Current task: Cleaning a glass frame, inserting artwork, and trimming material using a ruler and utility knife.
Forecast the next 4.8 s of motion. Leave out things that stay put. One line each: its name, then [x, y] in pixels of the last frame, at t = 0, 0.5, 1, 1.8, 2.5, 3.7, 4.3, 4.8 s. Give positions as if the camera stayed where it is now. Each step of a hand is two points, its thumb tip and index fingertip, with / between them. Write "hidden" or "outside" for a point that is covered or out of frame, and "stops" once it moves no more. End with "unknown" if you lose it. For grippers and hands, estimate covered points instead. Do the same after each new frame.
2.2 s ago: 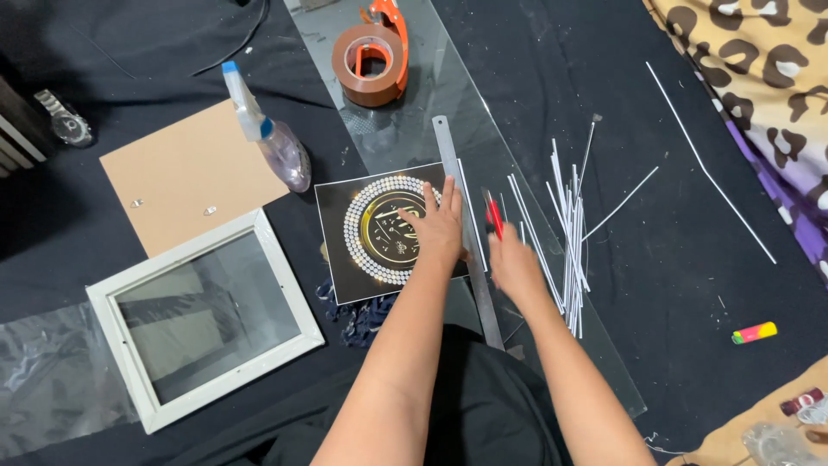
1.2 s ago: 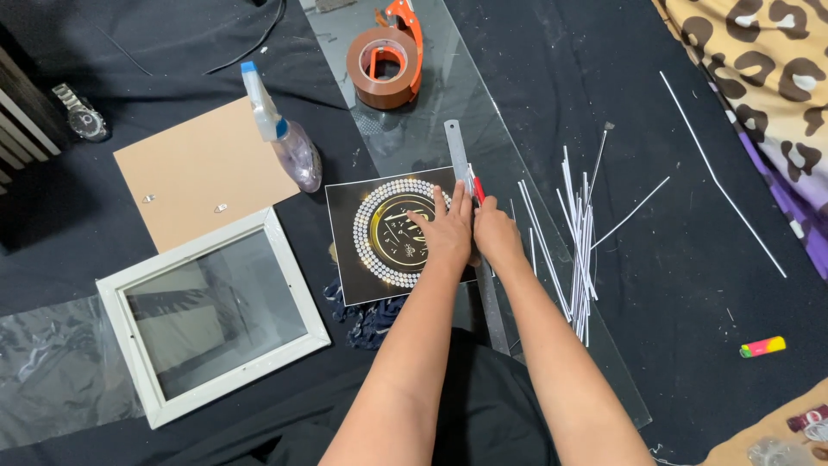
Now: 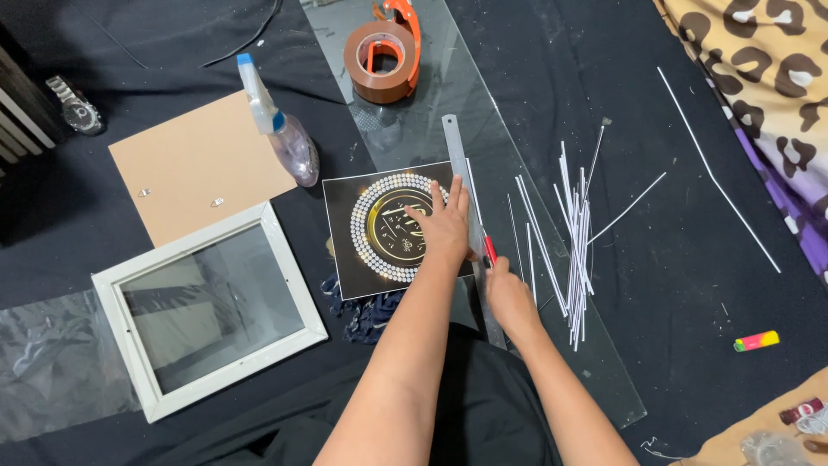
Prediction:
black and gold calligraphy print: [396, 229] [394, 231] [394, 231] [396, 232] [394, 228] [402, 219] [384, 242] [412, 279]
steel ruler: [474, 233] [473, 234] [472, 234] [474, 236] [473, 233] [473, 222] [487, 223] [487, 211]
red utility knife: [492, 252] [498, 286] [506, 310] [476, 179] [481, 201] [500, 246] [525, 249] [507, 254]
left hand: [471, 259]/[465, 190] [471, 263]/[463, 190] [471, 265]/[463, 189] [457, 219]/[468, 189] [463, 221]/[466, 187] [449, 280]/[433, 276] [372, 279]/[370, 282] [380, 324]/[376, 310]
right hand: [494, 272]/[498, 275] [499, 305]/[505, 307] [507, 333]/[518, 334] [476, 196]/[484, 202] [480, 219]/[489, 222] [487, 284]/[504, 274] [508, 281]/[526, 274] [480, 285]/[494, 300]

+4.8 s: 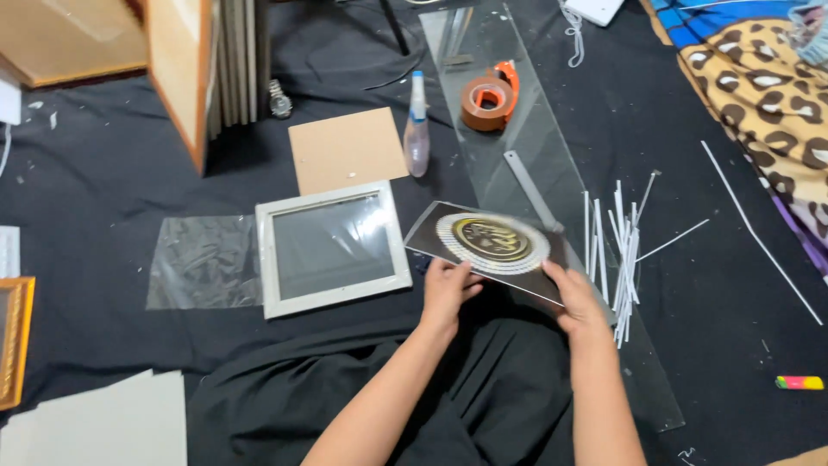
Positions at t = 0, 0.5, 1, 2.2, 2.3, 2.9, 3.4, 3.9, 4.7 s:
black and gold calligraphy print: [489, 247] [479, 215] [328, 264] [320, 276] [319, 276] [322, 275] [339, 268] [389, 264] [469, 218]
red utility knife: [559, 268] [543, 263] [524, 258] stops
left hand: [466, 264]/[461, 260] [327, 289]/[327, 285] [276, 293]/[270, 287] [255, 312]/[255, 289] [257, 311]/[255, 289] [262, 309]/[253, 294] [244, 276]/[252, 263] [365, 203]/[379, 185] [421, 270]/[408, 254]
right hand: [542, 255]/[550, 274] [470, 257]/[478, 235] [378, 269]/[383, 258] [374, 282]/[382, 258] [373, 281]/[382, 256] [377, 281]/[386, 260] [421, 251]/[443, 230] [421, 269]/[424, 265] [555, 243]/[561, 248]

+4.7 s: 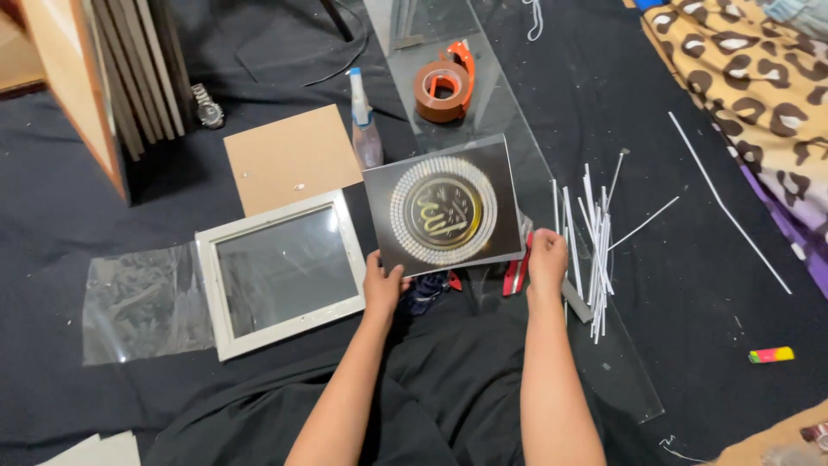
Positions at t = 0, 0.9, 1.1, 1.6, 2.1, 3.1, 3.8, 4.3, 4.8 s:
steel ruler: [541, 241] [524, 225] [527, 227] [527, 209] [507, 215] [498, 221] stops
red utility knife: [517, 265] [548, 240] [548, 239] [544, 229] [520, 236] [529, 244] [529, 261] stops
left hand: [398, 268]/[384, 253] [395, 267]/[383, 256] [396, 268]/[383, 255] [426, 255]/[393, 229] [485, 216]/[486, 190] [498, 221]/[491, 186] stops
right hand: [534, 229]/[542, 232] [529, 251]/[545, 249] [532, 250]/[544, 250] [526, 233]/[539, 230] [500, 247]/[519, 236] [510, 256]/[520, 256] [513, 271]/[525, 271] [516, 279]/[523, 277] [519, 276]/[525, 277]

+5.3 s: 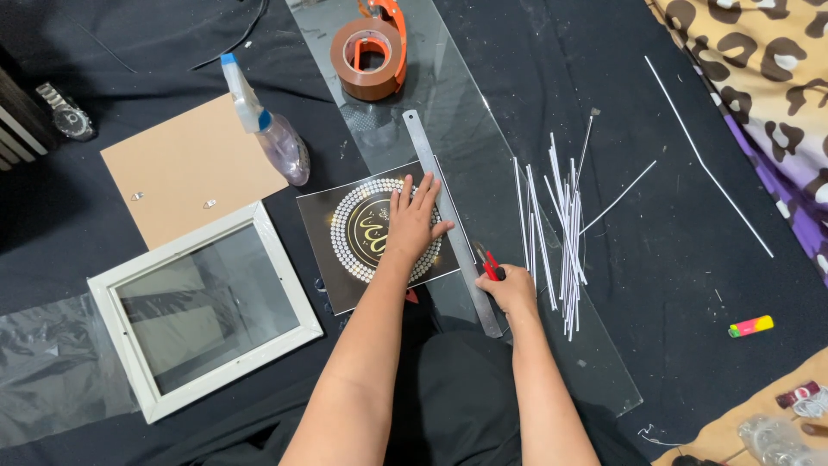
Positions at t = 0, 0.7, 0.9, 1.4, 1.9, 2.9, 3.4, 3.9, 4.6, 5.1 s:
red utility knife: [492, 267] [492, 267] [492, 267] [491, 267] [491, 267] [497, 248] [492, 245] [487, 251] [455, 178] [450, 182]
right hand: [480, 283]/[485, 283] [480, 282]/[486, 283] [481, 283]/[486, 283] [479, 283]/[485, 281] [480, 283]/[486, 281] [493, 236]/[494, 234] [471, 269]/[482, 261] [470, 274]/[479, 274] [454, 190]/[461, 187] [450, 197]/[459, 199]

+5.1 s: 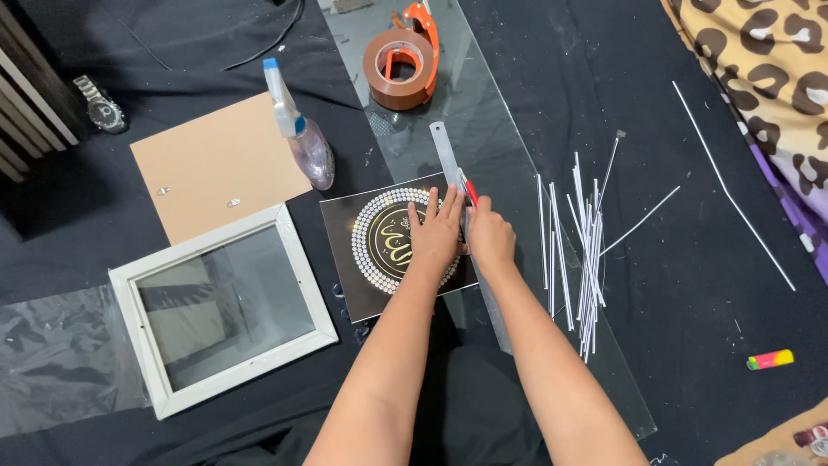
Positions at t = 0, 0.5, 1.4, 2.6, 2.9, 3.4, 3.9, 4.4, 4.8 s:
red utility knife: [472, 195] [481, 229] [509, 306] [472, 183] [468, 193] [480, 230] [500, 288] [518, 276] [474, 187]
right hand: [472, 210]/[480, 212] [480, 245]/[487, 250] [513, 327]/[521, 328] [474, 197]/[482, 200] [470, 208]/[478, 209] [484, 249]/[490, 251] [505, 308]/[512, 308] [521, 289]/[523, 292] [474, 203]/[482, 206]

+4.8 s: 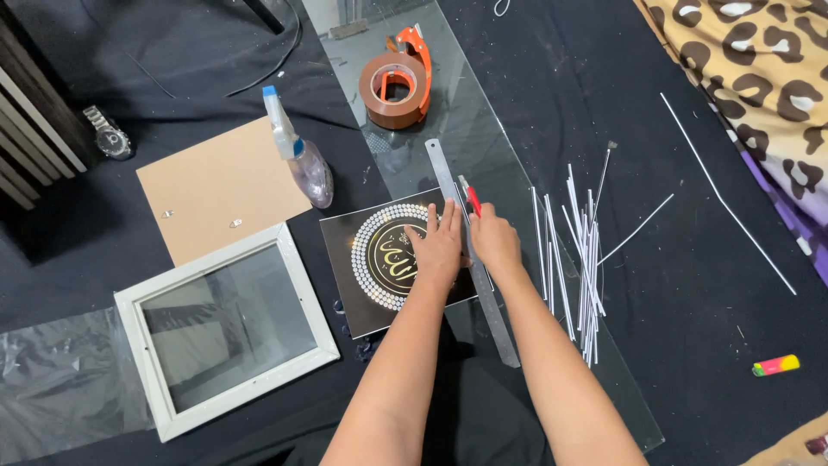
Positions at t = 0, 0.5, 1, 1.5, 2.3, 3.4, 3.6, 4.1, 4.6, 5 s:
red utility knife: [474, 201] [473, 217] [487, 260] [507, 313] [470, 202] [495, 280] [502, 300] [519, 327] [472, 199] [471, 213]
left hand: [468, 263]/[457, 208] [452, 241]/[459, 206] [469, 264]/[457, 208] [469, 264]/[458, 209] [463, 258]/[458, 208] [469, 264]/[458, 209] [470, 264]/[458, 209] [470, 262]/[459, 206] [468, 265]/[456, 209] [463, 257]/[457, 207]
right hand: [474, 217]/[482, 219] [475, 234]/[483, 238] [492, 280]/[498, 282] [512, 334]/[519, 336] [471, 217]/[479, 222] [499, 301]/[507, 303] [506, 320]/[515, 321] [526, 347]/[535, 348] [471, 215]/[481, 217] [473, 227]/[482, 232]

